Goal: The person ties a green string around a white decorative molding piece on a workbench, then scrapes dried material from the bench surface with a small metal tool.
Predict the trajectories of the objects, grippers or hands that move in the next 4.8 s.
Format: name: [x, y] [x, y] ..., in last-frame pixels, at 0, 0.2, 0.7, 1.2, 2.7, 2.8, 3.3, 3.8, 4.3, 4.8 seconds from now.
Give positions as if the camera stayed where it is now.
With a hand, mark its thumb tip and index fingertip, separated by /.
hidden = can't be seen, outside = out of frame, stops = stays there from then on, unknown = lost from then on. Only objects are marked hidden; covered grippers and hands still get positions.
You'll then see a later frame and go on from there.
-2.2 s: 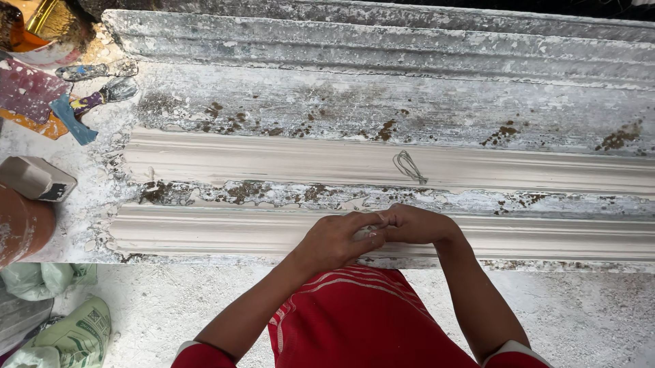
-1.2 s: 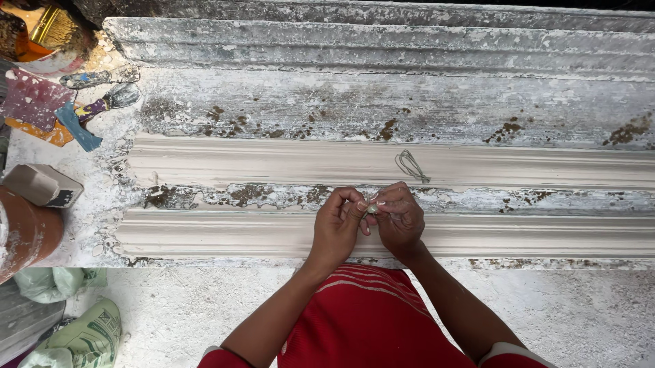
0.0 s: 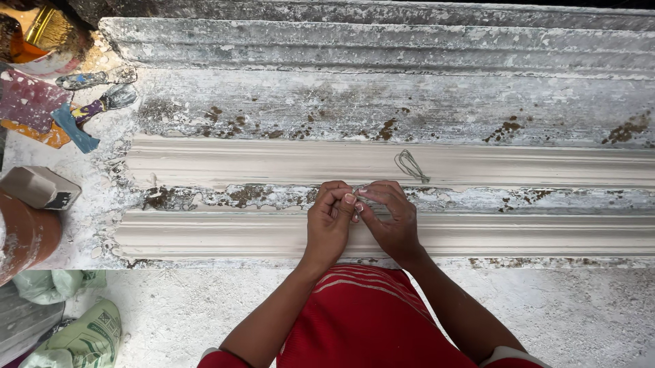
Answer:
green string: [357, 195] [360, 195] [373, 197] [376, 200] [390, 194] [381, 186] [423, 176] [395, 211] [354, 205] [373, 209]
left hand: [353, 197]/[358, 198] [357, 200]/[359, 199] [370, 201]/[371, 200] [364, 209]/[364, 200] [386, 212]/[400, 208] [372, 187]/[384, 180] [326, 172]/[341, 170] [380, 217]/[394, 226] [338, 186]/[345, 187] [359, 214]/[359, 216]
right hand: [358, 206]/[361, 195] [361, 202]/[364, 197] [377, 201]/[378, 197] [393, 192]/[392, 187] [405, 175]/[399, 180] [399, 184]/[400, 188] [446, 175]/[449, 178] [410, 199]/[412, 200] [370, 219]/[373, 222] [383, 207]/[387, 209]

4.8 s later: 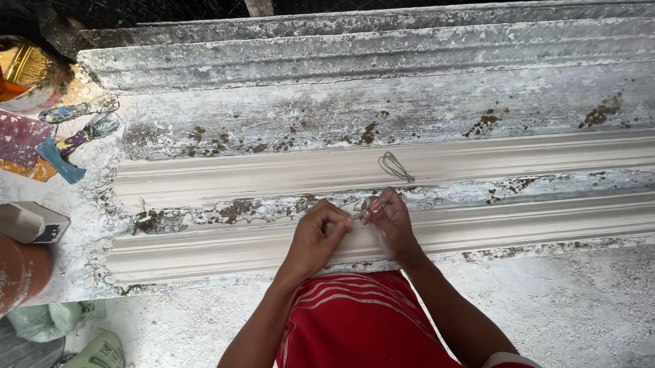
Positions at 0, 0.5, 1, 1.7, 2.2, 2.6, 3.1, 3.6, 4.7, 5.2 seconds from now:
green string: [359, 213] [364, 221] [334, 202] [323, 205] [262, 277] outside outside [306, 363] [420, 187] [384, 162]
left hand: [345, 219]/[346, 220] [351, 236]/[363, 244] [323, 191]/[328, 188] [308, 195]/[316, 187] [269, 304]/[270, 307] outside outside outside [410, 174]/[408, 176] [375, 140]/[366, 136]
right hand: [369, 210]/[373, 211] [374, 204]/[376, 207] [359, 214]/[364, 217] [348, 223]/[354, 222] [259, 248]/[264, 243] outside/[294, 360] [288, 337]/[292, 331] [316, 338]/[316, 332] [430, 192]/[429, 193] [403, 162]/[399, 162]

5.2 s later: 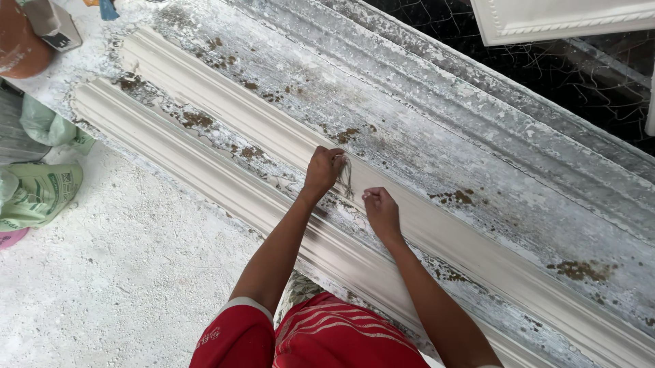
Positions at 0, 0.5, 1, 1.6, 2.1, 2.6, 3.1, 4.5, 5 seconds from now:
green string: [346, 176] [348, 175] [408, 183] [614, 218] outside hidden hidden hidden hidden
looped green string bundle: [345, 174] [350, 180] [407, 189] [622, 225] outside hidden hidden hidden hidden
plaster-coated orange bucket: [17, 43] [17, 43] [17, 43] [17, 43] [17, 43] [17, 43] [17, 43] [17, 43] [33, 48]
left hand: [350, 150]/[346, 144] [350, 157]/[346, 156] [404, 176]/[410, 165] [523, 181]/[530, 149] [476, 218]/[479, 190] [383, 224]/[384, 202] [227, 252]/[226, 242] outside outside
right hand: [364, 188]/[363, 187] [379, 195]/[377, 192] [398, 190]/[395, 180] [653, 189]/[626, 191] outside outside [240, 204]/[242, 218] [107, 72]/[114, 65] [84, 49]/[98, 25]

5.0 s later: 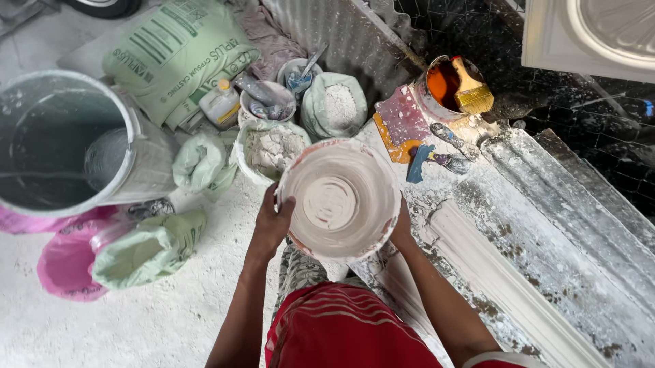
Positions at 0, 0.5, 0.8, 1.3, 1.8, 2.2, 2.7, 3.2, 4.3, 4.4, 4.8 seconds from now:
plaster-coated orange bucket: [339, 199] [356, 201] [363, 189] [296, 87] [343, 70] [353, 95] stops
plastic jug scoop: hidden [377, 203] [340, 201] [298, 112] [341, 92] [349, 111] stops
left hand: [291, 198]/[281, 182] [313, 214]/[311, 187] [309, 201]/[311, 175] [267, 127]/[253, 111] [324, 100]/[305, 90] [339, 115]/[320, 105] [351, 159]/[349, 171] [333, 176]/[333, 173] [275, 131]/[273, 109] [273, 132]/[266, 115] [268, 121]/[262, 117]
right hand: [375, 203]/[390, 178] [379, 234]/[400, 195] [345, 220]/[356, 178] [395, 186]/[399, 170] [386, 207]/[388, 201] [389, 239]/[392, 232] [387, 228]/[387, 221] [382, 222]/[383, 215] [372, 256]/[368, 246] [368, 256]/[363, 248] [363, 248]/[359, 242]

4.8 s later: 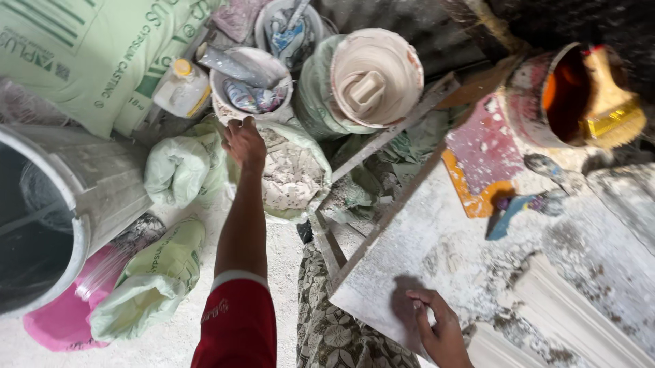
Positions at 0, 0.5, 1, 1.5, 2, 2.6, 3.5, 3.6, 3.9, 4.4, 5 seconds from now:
blue plastic scraper: [509, 216] [510, 215] [496, 172] [486, 173] stops
purple-handled metal putty knife: [538, 202] [538, 202] [538, 202] [542, 209] [432, 272] [357, 242] [367, 239] [370, 245] [409, 283] [351, 241] [338, 231]
left hand: [258, 121]/[248, 113] [309, 181]/[302, 158] [366, 230]/[361, 207] [400, 228]/[400, 203] [403, 246]/[411, 217] [357, 246]/[346, 223] [367, 251]/[357, 214] [368, 252]/[360, 218] [403, 287]/[397, 254] [353, 256]/[354, 253] [339, 244]/[332, 234]
right hand: [418, 304]/[412, 294] [482, 234]/[505, 221] [479, 188]/[492, 175] [523, 215]/[535, 198] [425, 288]/[443, 277] [365, 255]/[371, 238] [377, 237]/[378, 265] [381, 243]/[378, 269] [420, 285]/[411, 300] [372, 327]/[374, 287] [444, 320]/[440, 302]

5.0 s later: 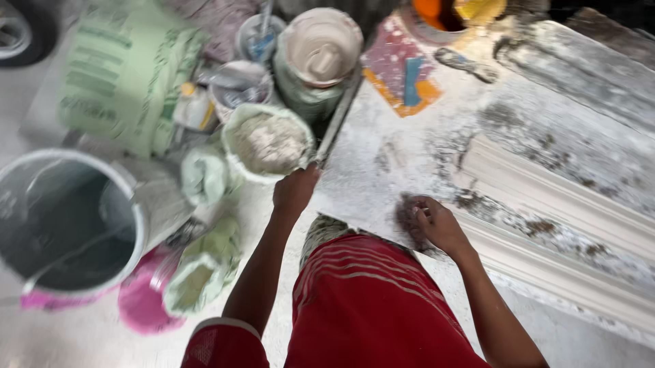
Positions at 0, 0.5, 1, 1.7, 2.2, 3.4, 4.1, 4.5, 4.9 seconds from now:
purple-handled metal putty knife: [313, 164] [384, 186] [390, 228] [407, 238] [414, 237] [424, 237] [425, 237] [426, 228] [429, 229]
left hand: [317, 173]/[312, 169] [379, 204]/[371, 190] [387, 245]/[377, 230] [395, 256]/[395, 236] [398, 250]/[403, 233] [413, 255]/[412, 241] [416, 255]/[414, 245] [416, 250]/[414, 237] [420, 250]/[419, 236]
right hand: [412, 208]/[410, 200] [431, 237]/[434, 234] [411, 223]/[413, 224] [429, 209]/[421, 213] [447, 217]/[452, 214] [452, 223]/[450, 218] [447, 222]/[447, 217] [449, 220]/[451, 219] [447, 224]/[450, 224]

